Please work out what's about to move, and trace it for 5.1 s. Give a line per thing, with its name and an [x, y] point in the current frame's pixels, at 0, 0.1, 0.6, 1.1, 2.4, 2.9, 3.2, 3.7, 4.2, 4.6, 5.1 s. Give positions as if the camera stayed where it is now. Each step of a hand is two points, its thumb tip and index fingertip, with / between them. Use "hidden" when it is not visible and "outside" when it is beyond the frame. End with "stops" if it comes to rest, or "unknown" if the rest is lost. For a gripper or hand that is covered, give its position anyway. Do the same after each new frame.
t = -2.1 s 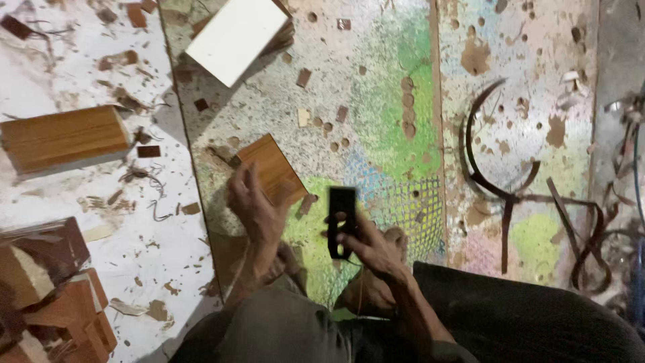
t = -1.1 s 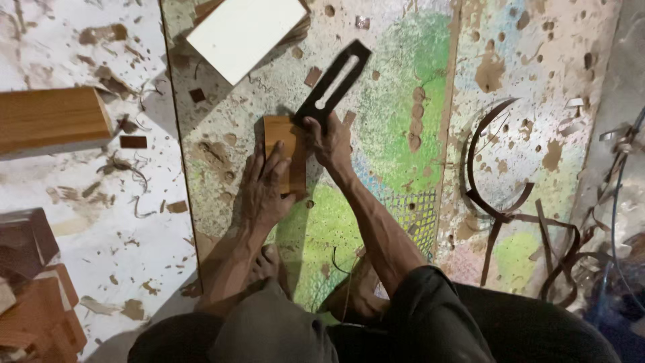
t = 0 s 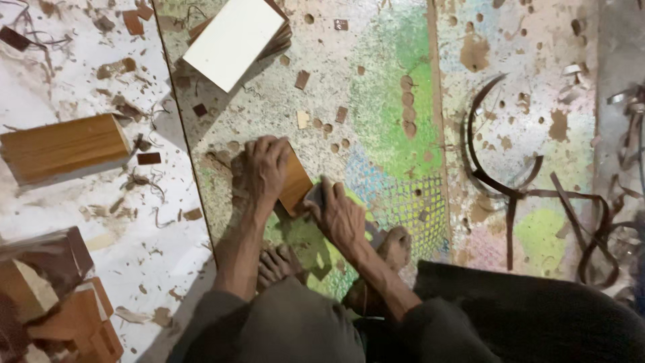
black slotted metal plane blade: [345, 216] [341, 212] [344, 155] [341, 176] [333, 190] [335, 217] [331, 157] [324, 224] [337, 206] [322, 210] [311, 212]
brown wood-grain laminated block: [285, 178] [287, 181] [296, 189] [287, 196] [259, 210] [283, 186] [287, 187] [282, 183] [287, 175] [275, 168] [282, 181]
left hand: [287, 144]/[285, 132] [284, 152]/[287, 140] [290, 168]/[285, 156] [268, 169]/[263, 164] [254, 191]/[252, 186] [278, 158]/[282, 145] [274, 160]/[278, 149] [272, 166]/[253, 146] [315, 197]/[296, 159] [307, 177]/[271, 140] [295, 174]/[274, 153]
right hand: [306, 202]/[326, 175] [297, 193]/[317, 172] [302, 170]/[300, 144] [295, 191]/[296, 166] [293, 197]/[283, 181] [296, 207]/[309, 189] [284, 172]/[285, 142] [306, 216]/[314, 186] [323, 199]/[335, 168] [302, 201]/[322, 171] [281, 195]/[295, 167]

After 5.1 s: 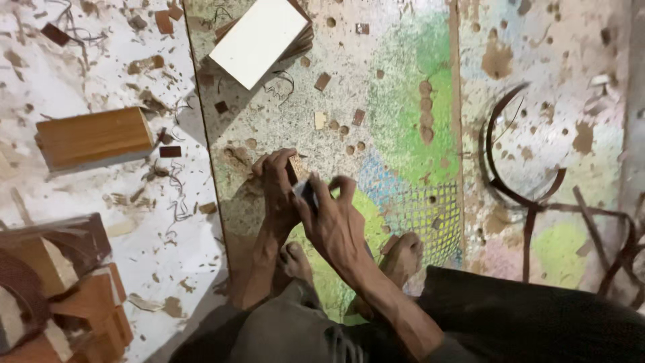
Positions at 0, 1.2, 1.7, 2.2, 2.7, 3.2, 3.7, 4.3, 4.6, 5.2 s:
black slotted metal plane blade: [324, 214] [332, 235] [382, 124] [348, 125] [353, 179] [381, 189] [340, 180] [351, 160] [344, 214] [346, 180]
brown wood-grain laminated block: [296, 182] [253, 154] [278, 157] [297, 161] [296, 157] [294, 157] [294, 157] [298, 188] [294, 186] [299, 191]
left hand: [310, 176]/[290, 154] [275, 179]/[267, 175] [304, 200]/[278, 157] [308, 203]/[297, 171] [312, 199]/[306, 173] [359, 209]/[351, 176] [344, 214]/[346, 203] [297, 154]/[296, 149] [294, 160]/[296, 149] [301, 174]/[301, 164]
right hand: [295, 195]/[310, 169] [317, 204]/[322, 192] [354, 153]/[354, 151] [323, 154]/[328, 147] [328, 196]/[331, 191] [382, 172]/[399, 148] [346, 181]/[366, 154] [347, 162]/[350, 133] [306, 203]/[325, 178] [304, 187]/[310, 161]

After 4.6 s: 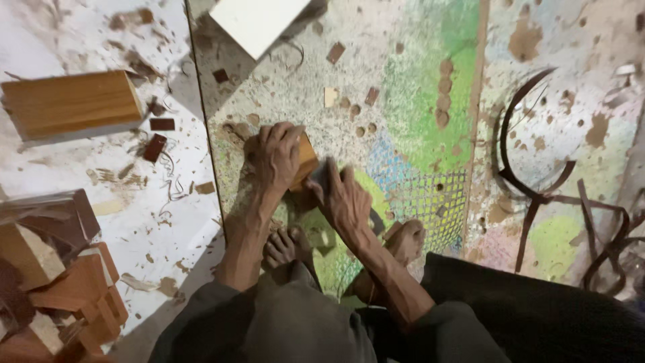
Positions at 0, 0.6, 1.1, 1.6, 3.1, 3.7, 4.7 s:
black slotted metal plane blade: [348, 198] [353, 162] [349, 127] [348, 193] [360, 202] [348, 140] [339, 182]
brown wood-grain laminated block: [297, 166] [304, 172] [305, 169] [269, 161] [293, 158] [292, 156] [283, 149]
left hand: [297, 137]/[301, 125] [306, 153]/[305, 142] [296, 149]/[285, 141] [298, 148]/[303, 136] [301, 119]/[295, 112] [298, 123]/[298, 117] [283, 112]/[291, 113]
right hand: [309, 185]/[330, 158] [307, 167]/[315, 139] [312, 158]/[299, 133] [304, 178]/[319, 158] [315, 188]/[327, 170] [303, 142]/[307, 113] [301, 158]/[302, 140]

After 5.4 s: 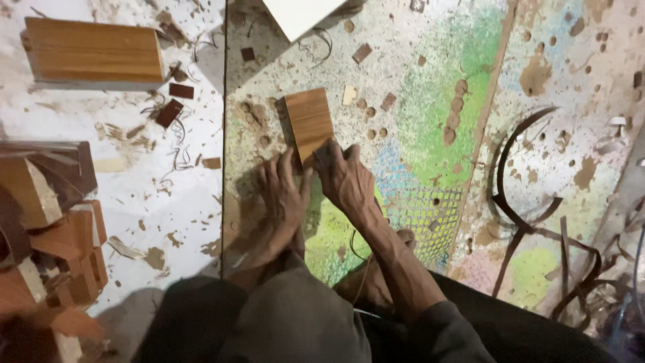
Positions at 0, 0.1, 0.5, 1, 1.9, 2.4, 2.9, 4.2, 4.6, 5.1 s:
black slotted metal plane blade: [349, 182] [347, 173] [337, 159] [393, 186] [362, 211] [348, 267] [358, 293] [340, 184] [378, 162] [371, 196]
brown wood-grain laminated block: [309, 126] [310, 127] [310, 124] [311, 122] outside [305, 13] stops
brown wood-grain laminated block: [95, 51] [95, 51] [95, 51] [95, 51] [95, 51] [181, 73] [297, 189] [292, 192] [290, 189] [290, 185]
left hand: [309, 164]/[290, 147] [313, 170]/[290, 153] [315, 168]/[298, 162] [329, 172]/[347, 140] [261, 9]/outside [203, 96]/[165, 31] [326, 167]/[331, 152] [309, 184]/[306, 181] [312, 209]/[321, 173] [311, 174]/[313, 160]
right hand: [318, 161]/[329, 144] [317, 154]/[326, 142] [306, 121]/[312, 86] [415, 139]/[407, 152] [374, 172]/[373, 170] [343, 223]/[325, 223] [363, 262]/[356, 240] [352, 195]/[348, 190] [392, 153]/[392, 152] [386, 204]/[390, 198]

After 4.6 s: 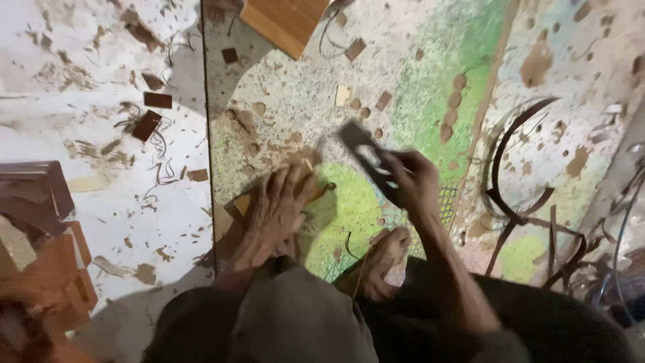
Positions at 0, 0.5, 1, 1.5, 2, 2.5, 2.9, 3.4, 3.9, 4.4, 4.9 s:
black slotted metal plane blade: [372, 162] [365, 198] [337, 192] [318, 176] [393, 197] [335, 217] [433, 60] [372, 70] [372, 124] [350, 180] [344, 165]
brown wood-grain laminated block: [281, 192] [281, 186] [283, 192] [289, 197] [259, 161] [274, 113] [300, 122] [302, 129] [299, 125] [298, 152] [298, 160]
left hand: [306, 209]/[313, 173] [303, 173]/[304, 158] [296, 174]/[290, 172] [297, 182]/[290, 179] [298, 176]/[274, 142] [300, 159]/[298, 140] [314, 170]/[302, 124] [311, 176]/[293, 133] [266, 128]/[256, 112] [309, 105]/[306, 96] [297, 129]/[306, 116]
right hand: [386, 153]/[386, 152] [381, 207]/[385, 199] [348, 200]/[349, 198] [332, 174]/[335, 176] [405, 194]/[385, 192] [324, 219]/[333, 212] [444, 99]/[440, 90] [339, 95]/[344, 90] [354, 162]/[358, 153] [330, 185]/[355, 151] [299, 140]/[317, 118]

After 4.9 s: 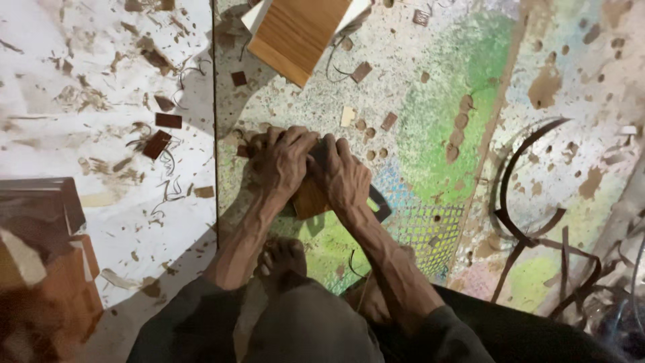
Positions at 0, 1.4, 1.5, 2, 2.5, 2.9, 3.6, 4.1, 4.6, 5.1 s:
black slotted metal plane blade: [351, 185] [348, 174] [353, 173] [344, 165] [350, 208] [356, 150] [437, 86] [360, 137] [366, 160] [356, 217]
brown wood-grain laminated block: [305, 179] [265, 177] [263, 179] [264, 186] [300, 178] [300, 178] [305, 146] [305, 146] [307, 146] [311, 178]
left hand: [305, 148]/[314, 136] [289, 158]/[295, 145] [298, 177]/[299, 156] [271, 179]/[267, 169] [307, 146]/[314, 137] [300, 141]/[301, 133] [302, 189]/[308, 171] [303, 186]/[299, 156] [316, 175]/[304, 149] [316, 141]/[312, 128]
right hand: [307, 159]/[326, 138] [296, 169]/[305, 139] [301, 178]/[306, 147] [319, 183]/[294, 156] [310, 188]/[330, 176] [311, 139]/[314, 124] [413, 143]/[412, 132] [326, 158]/[324, 151] [354, 195]/[357, 187] [331, 208]/[357, 178]

